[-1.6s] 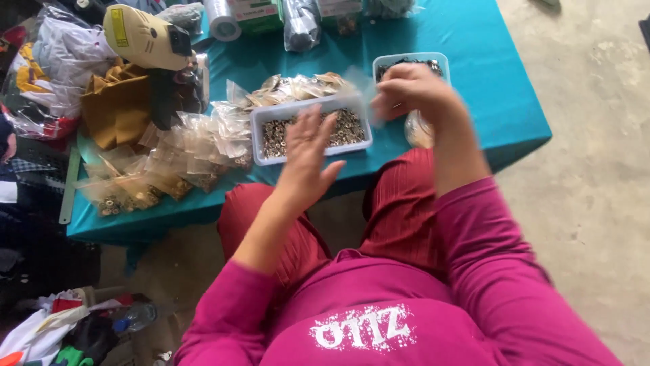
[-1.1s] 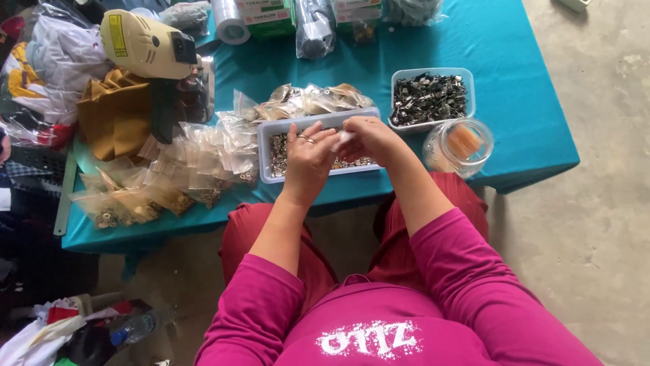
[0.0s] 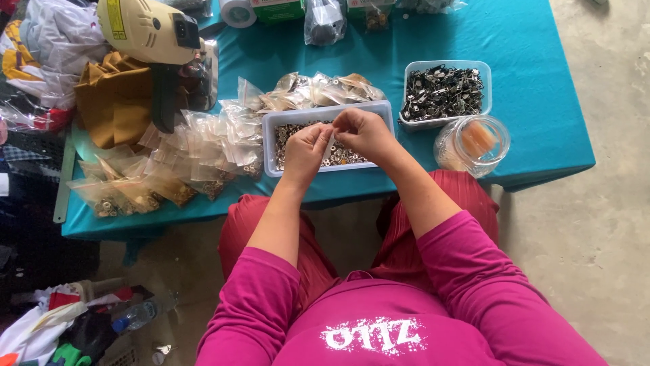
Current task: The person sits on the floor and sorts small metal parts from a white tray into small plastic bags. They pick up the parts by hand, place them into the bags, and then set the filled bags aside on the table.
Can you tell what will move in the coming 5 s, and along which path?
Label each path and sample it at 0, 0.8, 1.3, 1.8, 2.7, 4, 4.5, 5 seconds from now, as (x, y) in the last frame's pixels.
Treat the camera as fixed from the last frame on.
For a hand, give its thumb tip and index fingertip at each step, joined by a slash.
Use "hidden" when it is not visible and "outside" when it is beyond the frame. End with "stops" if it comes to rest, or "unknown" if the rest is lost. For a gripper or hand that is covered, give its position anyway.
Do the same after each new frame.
small clear zip bag: (331, 136) (335, 159) (341, 161) (329, 167) (287, 119) (322, 134) (328, 134) (331, 136)
left hand: (333, 127)/(336, 133) (343, 165)/(350, 136) (346, 175)/(354, 149) (344, 166)/(350, 147) (289, 110)/(276, 93) (333, 144)/(323, 117) (336, 145)/(328, 119) (340, 147)/(333, 121)
right hand: (337, 136)/(334, 127) (344, 159)/(338, 161) (337, 147)/(345, 174) (334, 139)/(341, 163) (312, 155)/(309, 151) (348, 138)/(346, 126) (351, 129)/(347, 115) (348, 132)/(343, 118)

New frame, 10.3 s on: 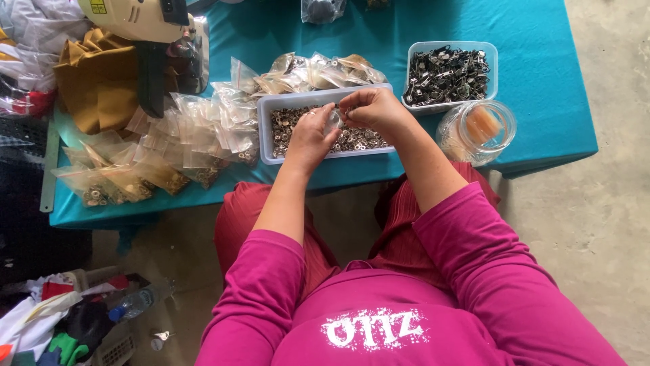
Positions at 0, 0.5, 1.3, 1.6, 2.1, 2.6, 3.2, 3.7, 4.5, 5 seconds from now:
small clear zip bag: (334, 120) (334, 121) (335, 121) (335, 120) (336, 121) (333, 123) (332, 118) (326, 120) (315, 114) (315, 113)
left hand: (339, 132)/(334, 104) (340, 132)/(335, 104) (339, 131)/(335, 104) (339, 133)/(335, 105) (341, 131)/(336, 103) (342, 131)/(336, 106) (337, 127)/(332, 101) (334, 131)/(325, 104) (325, 118)/(314, 92) (327, 122)/(315, 97)
right hand: (349, 116)/(340, 101) (351, 117)/(340, 99) (348, 118)/(338, 100) (348, 119)/(338, 102) (350, 119)/(338, 104) (345, 112)/(331, 101) (352, 111)/(337, 103) (337, 120)/(332, 115) (337, 150)/(338, 136) (349, 141)/(340, 135)

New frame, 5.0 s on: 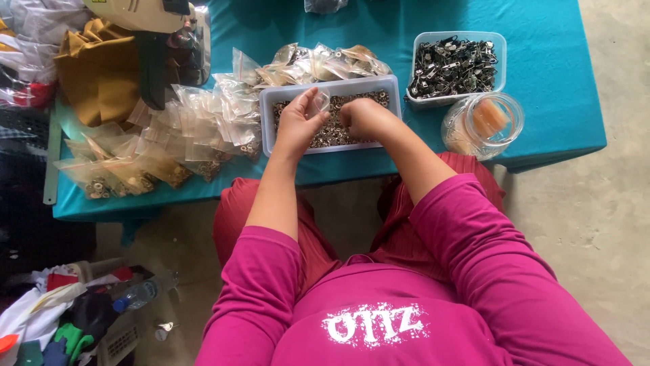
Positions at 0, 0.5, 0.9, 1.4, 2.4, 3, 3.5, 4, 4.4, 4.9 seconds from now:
small clear zip bag: (318, 105) (329, 115) (330, 114) (337, 114) stops
handful of small metal rings: hidden (348, 121) (353, 113) (354, 102) (350, 104) stops
left hand: (331, 113)/(319, 88) (339, 129)/(333, 101) (343, 128)/(337, 103) stops
right hand: (353, 134)/(344, 127) (335, 110)/(340, 108) (342, 102)/(345, 99) (358, 105)/(353, 92) (355, 107)/(349, 93) (354, 108)/(347, 93) (353, 108)/(347, 92) (356, 107)/(346, 94) (353, 106)/(345, 96) (349, 104)/(346, 95)

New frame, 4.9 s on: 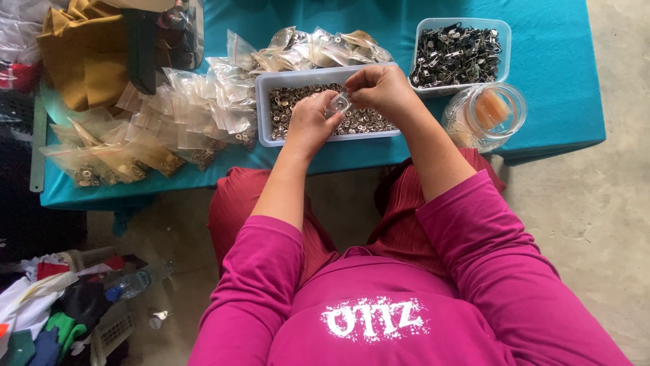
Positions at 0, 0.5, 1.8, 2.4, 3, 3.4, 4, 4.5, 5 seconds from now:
small clear zip bag: (338, 105) (338, 103) (334, 102) (339, 81) (394, 5) (375, 48) stops
small clear zip bag: hidden hidden hidden hidden hidden hidden hidden (485, 99) (436, 113)
left hand: (341, 116)/(338, 99) (342, 116)/(339, 98) (323, 85)/(330, 64) (344, 101)/(346, 91) (313, 83)/(311, 66) (311, 83)/(309, 66) (312, 87)/(311, 71) (309, 91)/(305, 72) (361, 110)/(356, 75)
right hand: (349, 96)/(346, 86) (350, 98)/(344, 89) (328, 97)/(326, 93) (348, 72)/(352, 78) (401, 13)/(396, 12) (386, 38)/(387, 30) (478, 121)/(481, 121) (480, 116)/(479, 117) (453, 122)/(446, 118)

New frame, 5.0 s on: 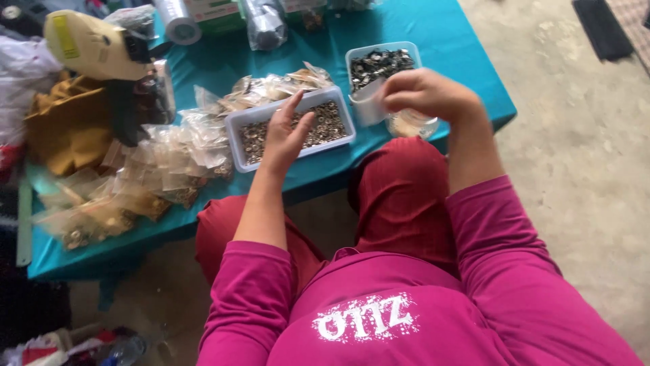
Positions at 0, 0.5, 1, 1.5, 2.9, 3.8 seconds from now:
small clear zip bag: (369, 103) (290, 111) (288, 103) (285, 111) (292, 116) (273, 112)
left hand: (313, 117)/(303, 90) (288, 106)/(292, 108) (283, 109)/(277, 99) (286, 117)/(288, 122) (300, 132)/(291, 103) (283, 122)/(273, 103)
right hand: (383, 106)/(378, 105) (300, 112)/(296, 100) (305, 106)/(302, 102) (292, 124)/(291, 120) (292, 126)/(295, 128) (288, 100)/(282, 103)

